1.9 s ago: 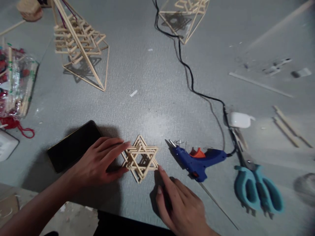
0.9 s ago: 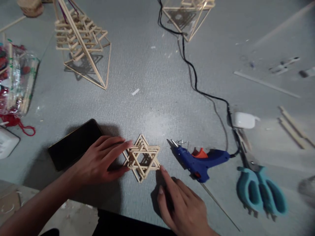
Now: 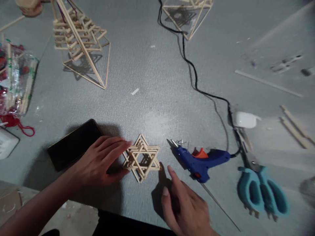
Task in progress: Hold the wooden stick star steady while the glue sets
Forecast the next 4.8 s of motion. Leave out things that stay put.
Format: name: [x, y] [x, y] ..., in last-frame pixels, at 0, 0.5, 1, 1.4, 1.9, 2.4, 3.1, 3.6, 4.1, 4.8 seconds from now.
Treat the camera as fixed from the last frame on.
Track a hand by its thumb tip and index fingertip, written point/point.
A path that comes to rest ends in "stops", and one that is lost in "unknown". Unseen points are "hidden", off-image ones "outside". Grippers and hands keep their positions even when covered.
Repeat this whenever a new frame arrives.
left hand: [126, 165]/[131, 144] [127, 165]/[131, 144] [126, 165]/[131, 144] [126, 165]/[132, 144] [126, 169]/[129, 145] [125, 171]/[129, 150] [126, 166]/[130, 144] [126, 165]/[130, 144] [127, 166]/[131, 145] [127, 168]/[133, 145]
right hand: [168, 189]/[171, 168] [165, 186]/[168, 168] [164, 187]/[166, 168] [163, 187]/[164, 167] [165, 190]/[164, 172] [162, 189]/[162, 169] stops

